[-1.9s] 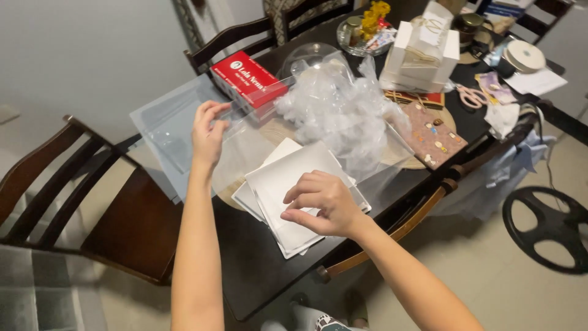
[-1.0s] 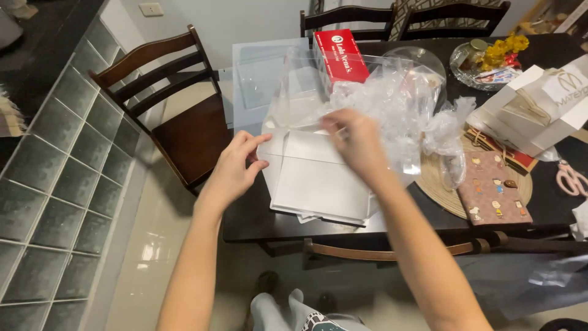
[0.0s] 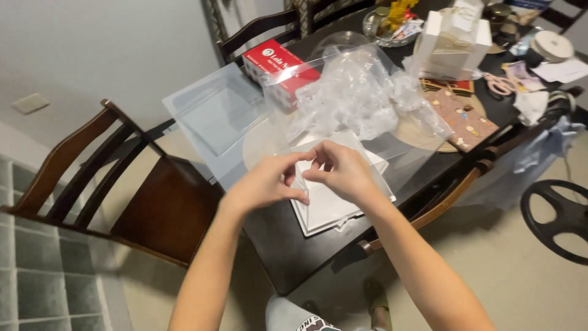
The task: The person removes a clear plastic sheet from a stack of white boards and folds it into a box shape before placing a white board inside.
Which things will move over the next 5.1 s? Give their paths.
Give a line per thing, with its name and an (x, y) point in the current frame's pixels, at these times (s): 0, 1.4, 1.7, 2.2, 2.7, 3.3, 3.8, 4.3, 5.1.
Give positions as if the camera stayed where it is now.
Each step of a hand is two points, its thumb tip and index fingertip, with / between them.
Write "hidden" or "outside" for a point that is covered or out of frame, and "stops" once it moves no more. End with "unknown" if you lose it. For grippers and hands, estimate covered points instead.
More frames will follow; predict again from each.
clear plastic box sleeve: (345, 133) (368, 136) (369, 135) (372, 135) (362, 129) (342, 159) (353, 165) (347, 152) (347, 156)
clear plastic lid sheet: (223, 118) (223, 118) (223, 118) (223, 118) (223, 118) (223, 118) (203, 119) (196, 102) (368, 119)
left hand: (306, 202)/(315, 157) (283, 147)/(283, 139) (295, 152)/(293, 142) (295, 150)/(293, 138) (298, 150)/(304, 130) (208, 175)/(199, 173) (216, 156)/(202, 153) (178, 146)/(167, 146) (299, 153)/(288, 132)
right hand: (307, 175)/(313, 167) (303, 165)/(308, 151) (301, 165)/(307, 152) (301, 165)/(308, 152) (299, 170)/(306, 159) (223, 192)/(209, 174) (246, 174)/(246, 158) (226, 152)/(221, 138) (437, 157)/(444, 138)

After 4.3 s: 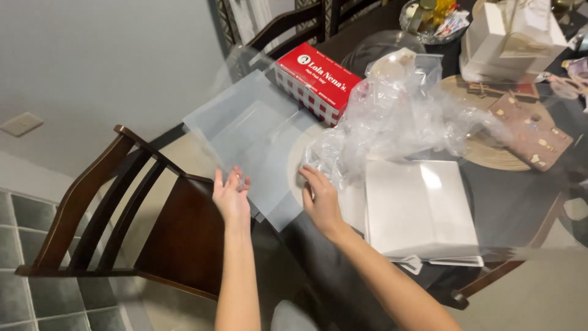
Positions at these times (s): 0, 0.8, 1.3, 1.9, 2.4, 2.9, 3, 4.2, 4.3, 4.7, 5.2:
clear plastic box sleeve: (432, 175) (442, 182) (442, 182) (442, 182) (442, 182) (442, 182) (442, 182) (459, 169) (456, 166) (441, 171) (430, 178)
clear plastic lid sheet: (253, 120) (555, 168) (526, 139) (488, 159) (480, 162) (480, 162) (479, 160) (486, 155) (480, 146) (445, 151) (423, 159)
left hand: (233, 175)/(215, 172) (437, 200)/(422, 173) (428, 146)/(414, 108) (425, 85)/(407, 71) (429, 93)/(403, 82) (496, 124)/(481, 71) outside/(561, 142) (438, 171)/(396, 155) (437, 170)/(398, 138) (392, 68)/(377, 58) (375, 104)/(353, 105)
right hand: (307, 186)/(302, 170) outside outside (577, 87)/(557, 70) (564, 85)/(541, 80) (555, 85)/(533, 79) (553, 85)/(531, 79) (556, 103)/(572, 73) (547, 92)/(553, 70) (547, 86)/(530, 84) (534, 127)/(505, 128)

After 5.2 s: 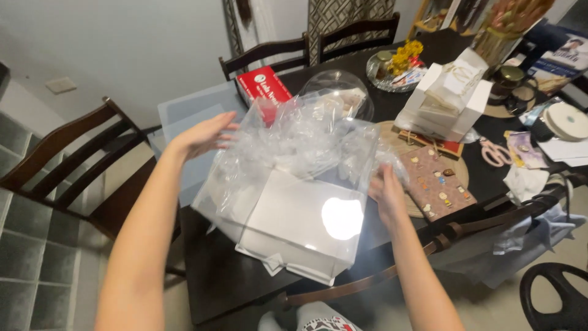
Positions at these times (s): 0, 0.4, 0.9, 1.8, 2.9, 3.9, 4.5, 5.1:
clear plastic box sleeve: (294, 193) (307, 185) (336, 164) (434, 190) (391, 159) (371, 157) (389, 164) (341, 172)
clear plastic lid sheet: (289, 175) (304, 162) hidden hidden hidden hidden hidden hidden
white square board: (299, 223) (307, 220) (336, 223) (414, 242) (391, 209) (396, 208) (386, 208) (390, 149)
left hand: (231, 115)/(234, 115) (247, 224)/(255, 225) (276, 235)/(284, 226) (332, 216)/(318, 204) (330, 105)/(321, 116) (223, 177)/(228, 178) (351, 170)/(376, 140) (297, 225)/(295, 214)
right hand: (388, 167)/(377, 164) (349, 234)/(345, 230) (410, 243)/(392, 229) (500, 253)/(487, 230) (452, 160)/(460, 152) (457, 217)/(472, 210) (403, 248)/(398, 244) (399, 196)/(400, 192)

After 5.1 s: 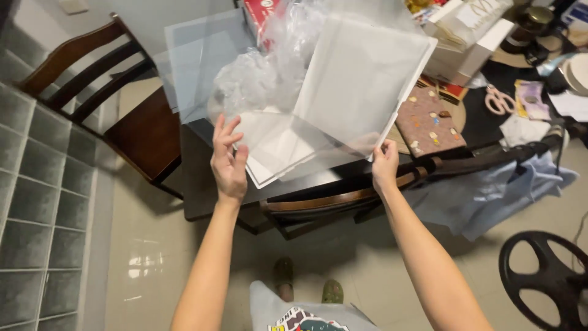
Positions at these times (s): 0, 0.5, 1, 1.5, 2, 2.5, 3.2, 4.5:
clear plastic box sleeve: (308, 106) (301, 115) (322, 119) (311, 116) (309, 116) (318, 117) (321, 129) (370, 72)
clear plastic lid sheet: hidden hidden hidden (290, 125) (291, 122) (288, 138) (280, 148) hidden
white square board: (363, 83) (365, 80) (394, 90) (379, 77) (382, 79) (385, 84) (384, 98) (358, 122)
left hand: (244, 148)/(242, 136) (261, 184)/(260, 167) (271, 158)/(279, 141) (318, 119)/(313, 104) (324, 112)/(322, 101) (303, 166)/(315, 160) (256, 185)/(259, 177) (324, 109)/(362, 63)
right hand: (376, 146)/(378, 141) (383, 140)/(374, 135) (393, 151)/(393, 145) (414, 97)/(422, 92) (408, 104)/(418, 99) (415, 106)/(424, 102) (406, 151)/(412, 147) (383, 156)/(376, 150)

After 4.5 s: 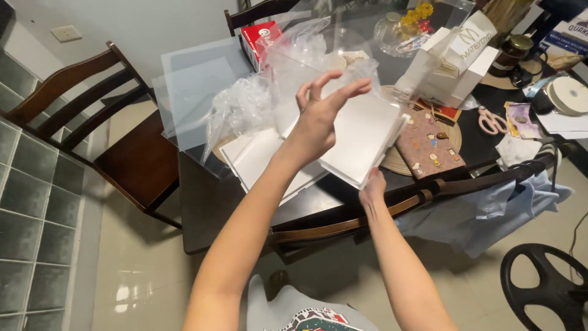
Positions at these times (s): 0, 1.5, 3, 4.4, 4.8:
clear plastic box sleeve: (363, 87) (314, 128) (303, 82) (352, 75) (340, 91)
clear plastic lid sheet: hidden hidden (250, 99) (337, 53) (327, 79)
white square board: (354, 133) (312, 154) (317, 150) stops
left hand: (326, 120)/(361, 77) (212, 169)/(201, 174) (203, 126)/(208, 124) (323, 83)/(292, 78) (273, 75)/(245, 65)
right hand: (378, 166)/(370, 161) (298, 206)/(302, 205) (305, 94)/(316, 85) (419, 43)/(408, 45) (392, 39)/(377, 36)

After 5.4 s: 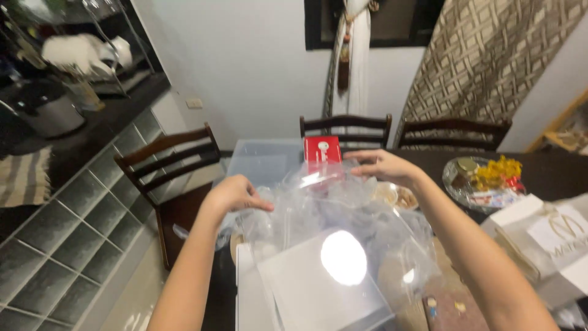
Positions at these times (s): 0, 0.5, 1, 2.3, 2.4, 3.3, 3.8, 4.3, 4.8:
clear plastic box sleeve: (326, 257) (326, 257) (326, 257) (326, 257) (326, 257) (307, 235) stops
clear plastic lid sheet: (335, 244) (326, 246) (330, 245) (322, 233) (321, 231) (316, 226) stops
left hand: (269, 212)/(251, 202) (262, 195)/(240, 197) (261, 195)/(242, 197) (244, 187)/(237, 201) (241, 186)/(232, 206) (235, 190)/(238, 194) (233, 191)/(233, 203) (229, 190)/(234, 193) (227, 191)/(233, 190)
right hand: (354, 170)/(345, 153) (339, 164)/(336, 162) (339, 161)/(336, 166) (310, 171)/(298, 166) (274, 178)/(274, 174) (237, 176)/(247, 178) (233, 178)/(246, 179) stops

